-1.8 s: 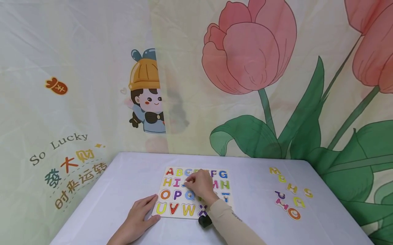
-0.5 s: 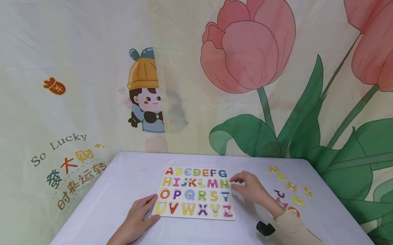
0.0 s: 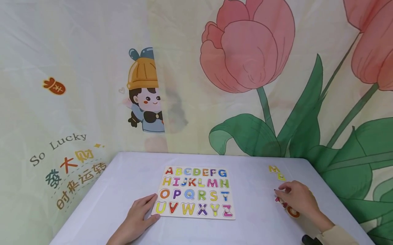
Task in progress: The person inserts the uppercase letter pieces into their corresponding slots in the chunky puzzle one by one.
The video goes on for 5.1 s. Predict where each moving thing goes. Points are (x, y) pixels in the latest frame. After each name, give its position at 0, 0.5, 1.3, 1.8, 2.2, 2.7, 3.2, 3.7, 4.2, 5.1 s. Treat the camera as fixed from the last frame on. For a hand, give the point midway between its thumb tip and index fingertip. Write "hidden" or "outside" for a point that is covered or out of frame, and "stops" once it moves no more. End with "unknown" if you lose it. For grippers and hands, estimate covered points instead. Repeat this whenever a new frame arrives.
purple letter P piece: (277, 192) (275, 192) (268, 194) (268, 193) (267, 194) (249, 190) (212, 189) (186, 192) (176, 193) (175, 193)
right hand: (277, 193) (277, 194) (265, 193) (267, 195) (266, 195) (248, 191) (210, 190) (184, 194) (176, 193) (173, 193)

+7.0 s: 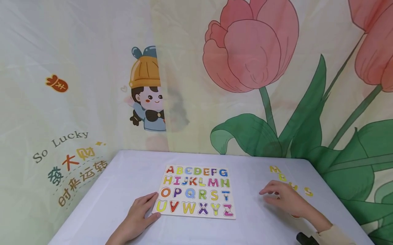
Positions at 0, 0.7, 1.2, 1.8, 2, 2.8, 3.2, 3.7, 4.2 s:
pink letter I piece: hidden (281, 202) (280, 202) (251, 191) (237, 188) (192, 182) (178, 181) stops
right hand: (261, 199) (280, 205) (279, 204) (249, 192) (235, 190) (190, 183) (178, 181) (174, 180) (174, 180)

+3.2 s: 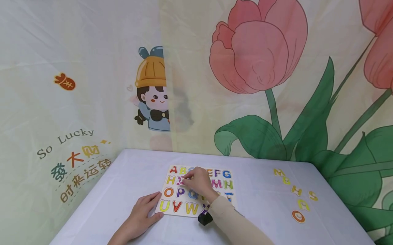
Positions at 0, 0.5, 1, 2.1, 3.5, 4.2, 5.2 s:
yellow letter B piece: (286, 180) (286, 180) (286, 180) (286, 180) (286, 179) (284, 179) (223, 169)
right hand: (181, 181) (178, 180) (177, 181) (186, 181) (286, 181) (284, 180) (222, 170)

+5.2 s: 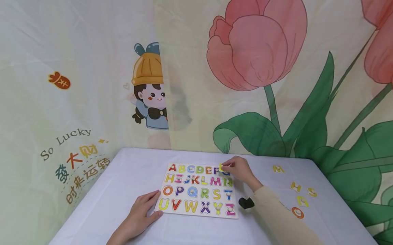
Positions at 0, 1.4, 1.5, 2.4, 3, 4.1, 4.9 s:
yellow letter B piece: (222, 167) (181, 168) stops
orange letter O piece: (298, 212) (298, 212) (298, 212) (298, 212) (298, 212) (298, 212) (290, 209)
right hand: (221, 167) (180, 168) (179, 168) (183, 167) (215, 167) (297, 211) (288, 210)

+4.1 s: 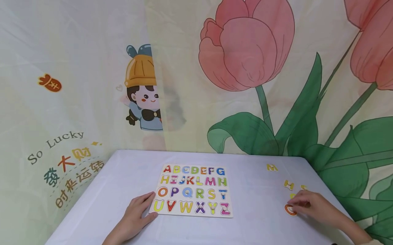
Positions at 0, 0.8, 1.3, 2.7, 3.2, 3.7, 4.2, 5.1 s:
orange letter O piece: (290, 209) (283, 206) (275, 205) (270, 201) (234, 190) (189, 188) (172, 192) (162, 192)
right hand: (289, 208) (281, 208) (273, 207) (269, 204) (232, 191) (188, 190) (170, 193) (160, 192)

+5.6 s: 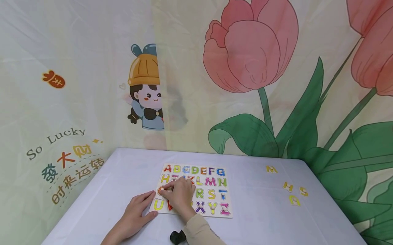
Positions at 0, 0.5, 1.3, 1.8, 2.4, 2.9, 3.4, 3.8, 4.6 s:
yellow letter H piece: (289, 187) (289, 187) (289, 187) (289, 187) (287, 186) (286, 185) (256, 179) (226, 175) (180, 178)
right hand: (160, 191) (163, 191) (243, 179) (284, 181) (287, 187) (286, 186) (256, 181) (225, 176) (177, 177)

